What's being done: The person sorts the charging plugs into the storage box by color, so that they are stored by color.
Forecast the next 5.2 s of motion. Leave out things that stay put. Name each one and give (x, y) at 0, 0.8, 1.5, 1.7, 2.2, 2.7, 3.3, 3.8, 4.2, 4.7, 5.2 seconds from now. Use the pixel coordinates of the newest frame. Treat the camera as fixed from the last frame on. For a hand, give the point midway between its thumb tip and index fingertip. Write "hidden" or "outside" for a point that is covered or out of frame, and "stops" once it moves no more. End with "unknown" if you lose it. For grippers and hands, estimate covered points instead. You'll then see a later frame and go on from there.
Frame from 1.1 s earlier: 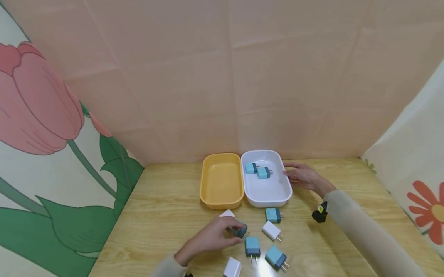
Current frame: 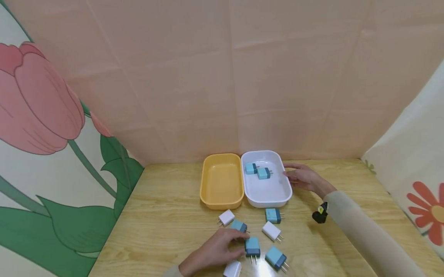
blue two-tone charging plug: (253, 246) (253, 247) (253, 248) (254, 248) (253, 251) (252, 249) (253, 237) (252, 227) (250, 221) (248, 208) (248, 198)
left hand: (256, 245) (260, 248) (260, 248) (260, 249) (259, 252) (259, 250) (259, 237) (257, 227) (255, 220) (254, 209) (254, 198)

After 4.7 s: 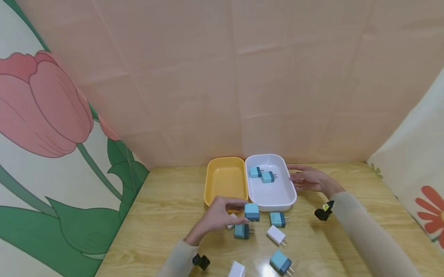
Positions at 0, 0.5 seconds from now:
blue two-tone charging plug: (252, 212) (252, 201)
left hand: (258, 212) (257, 202)

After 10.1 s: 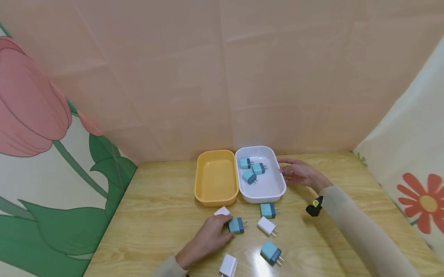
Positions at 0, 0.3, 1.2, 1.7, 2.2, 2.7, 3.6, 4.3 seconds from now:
left hand: (242, 227) (242, 228) (243, 229) (243, 230) (243, 232) (245, 233) (245, 224) (247, 219)

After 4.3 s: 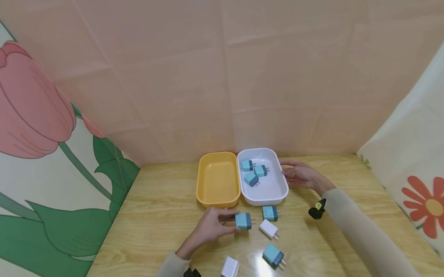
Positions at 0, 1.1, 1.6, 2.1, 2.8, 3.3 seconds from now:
blue two-tone charging plug: (243, 221) (247, 204) (249, 196) (247, 190) (250, 182) (254, 177)
left hand: (248, 221) (252, 206) (255, 197) (253, 191) (255, 183) (260, 177)

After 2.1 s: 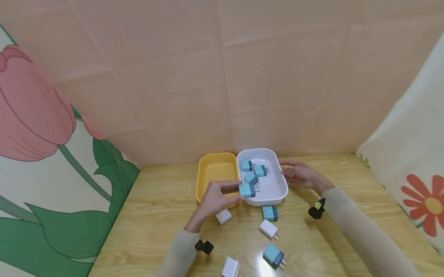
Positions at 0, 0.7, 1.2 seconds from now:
blue two-tone charging plug: (247, 190) (249, 182) (254, 177)
left hand: (253, 191) (255, 183) (260, 177)

